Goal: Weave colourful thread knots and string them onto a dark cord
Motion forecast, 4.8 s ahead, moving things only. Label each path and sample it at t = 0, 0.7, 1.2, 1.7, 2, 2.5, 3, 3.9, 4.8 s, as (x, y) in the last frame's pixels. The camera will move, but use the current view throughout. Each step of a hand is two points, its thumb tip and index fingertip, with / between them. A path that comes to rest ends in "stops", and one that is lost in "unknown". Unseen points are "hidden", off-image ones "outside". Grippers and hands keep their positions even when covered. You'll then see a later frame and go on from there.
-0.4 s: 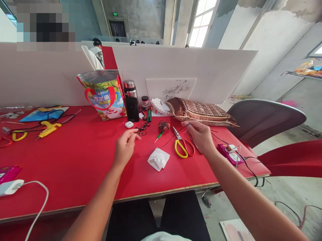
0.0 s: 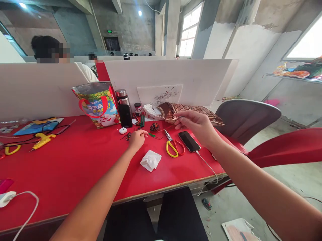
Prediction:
ball of multicoloured thread: (155, 127) (159, 130) (172, 148) (161, 163) (157, 161) (156, 166) (147, 150) (165, 142) (162, 125)
long thin dark multicoloured cord: (164, 133) hidden hidden hidden hidden hidden (150, 173) (143, 163) (142, 149)
left hand: (143, 134)/(149, 133) (162, 126)/(158, 123) (170, 129)/(174, 139) (158, 144)/(162, 152) (152, 138)/(157, 149) (153, 149)/(156, 152) (150, 153)/(146, 139) (138, 139)/(140, 139) (136, 134)/(134, 128)
right hand: (177, 118)/(175, 117) (188, 148)/(184, 144) (177, 145)/(177, 136) (161, 161)/(161, 150) (156, 161)/(156, 149) (159, 161)/(156, 152) (153, 148)/(155, 140) (159, 140)/(167, 133) (158, 112)/(161, 122)

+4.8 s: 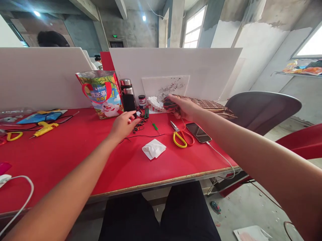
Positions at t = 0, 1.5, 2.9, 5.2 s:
ball of multicoloured thread: (170, 104) (132, 119) (134, 120) (137, 123)
long thin dark multicoloured cord: (146, 136) (146, 134) (156, 118) (158, 120)
left hand: (140, 120)/(138, 114) (132, 118)/(132, 116) (132, 120)/(132, 121) (134, 124)/(136, 122)
right hand: (165, 92)/(167, 105) (139, 124)/(133, 118) (162, 105)/(160, 103) (153, 98)/(155, 95)

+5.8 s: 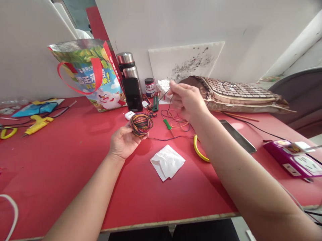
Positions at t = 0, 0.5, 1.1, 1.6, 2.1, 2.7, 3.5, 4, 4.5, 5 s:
ball of multicoloured thread: (140, 124) (131, 119) (132, 116) (130, 118) (130, 117) (133, 119) (128, 117) (132, 119) (132, 119) (136, 118)
long thin dark multicoloured cord: (174, 119) (178, 119) (157, 135) (177, 118) (183, 119) (173, 122) (165, 132) (160, 138) (173, 123) (178, 129)
left hand: (133, 127)/(137, 121) (123, 124)/(128, 118) (127, 121)/(130, 115) (124, 120)/(129, 116) (124, 120)/(130, 113) (127, 122)/(132, 116) (122, 120)/(127, 115) (127, 122)/(132, 118) (128, 123)/(131, 120) (132, 118)/(135, 118)
right hand: (165, 74)/(173, 94) (289, 19)/(267, 33) (143, 103)/(150, 113) (211, 31)/(202, 66) (182, 75)/(194, 91) (147, 95)/(157, 108) unknown

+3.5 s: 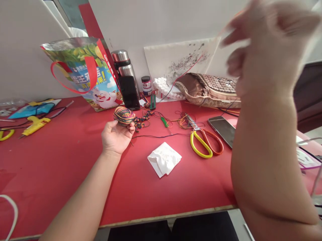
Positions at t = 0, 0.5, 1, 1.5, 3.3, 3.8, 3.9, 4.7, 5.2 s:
ball of multicoloured thread: (124, 116) (128, 117) (128, 118) (132, 116) (167, 100) stops
long thin dark multicoloured cord: (160, 130) (155, 136) (168, 121) (173, 126) (172, 122) (155, 125) (152, 125) (124, 129) (145, 124)
left hand: (118, 119)/(123, 113) (123, 120)/(127, 117) (123, 121)/(127, 119) (128, 117)/(131, 117) (140, 119)/(141, 125) unknown

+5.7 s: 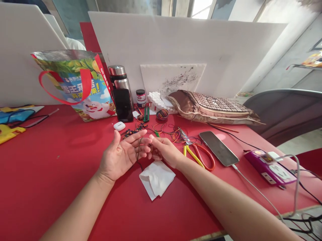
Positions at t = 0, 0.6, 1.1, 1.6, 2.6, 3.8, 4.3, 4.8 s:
long thin dark multicoloured cord: (141, 143) (145, 135) (155, 134) (162, 135) (162, 135) (162, 132) (158, 135) (150, 138)
left hand: (119, 128)/(145, 132) (116, 134)/(118, 123) (126, 137)/(127, 123) (141, 148)/(138, 149) (140, 139)/(141, 142) (147, 144)/(143, 141) (121, 133)/(119, 127) (130, 138)/(127, 130)
right hand: (149, 133)/(149, 148) (162, 125)/(163, 126) (196, 137)/(205, 130) (120, 153)/(120, 138) (200, 138)/(209, 130) (141, 144)/(144, 150) (170, 120)/(171, 128) (161, 129)/(161, 118)

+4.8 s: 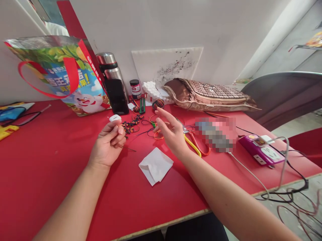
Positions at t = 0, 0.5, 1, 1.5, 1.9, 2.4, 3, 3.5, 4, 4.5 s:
long thin dark multicoloured cord: (145, 129) (151, 125) (152, 127) (146, 131) (147, 134) (148, 130) (141, 131) (149, 130) (147, 131) (146, 129)
left hand: (124, 130)/(121, 122) (142, 137)/(142, 133) (122, 126)/(121, 122) (139, 131)/(138, 126) (147, 135)/(148, 137) (139, 131)/(138, 132) (139, 130)/(141, 127) (133, 129)/(134, 127) (138, 132)/(142, 125) (130, 130)/(135, 122)
right hand: (155, 119)/(156, 109) (138, 135)/(146, 143) (165, 108)/(168, 118) (140, 132)/(147, 140) (141, 130)/(149, 138) (157, 117)/(155, 119) (132, 144)/(139, 136) (150, 124)/(149, 132) (139, 134)/(141, 145) (145, 126)/(143, 136)

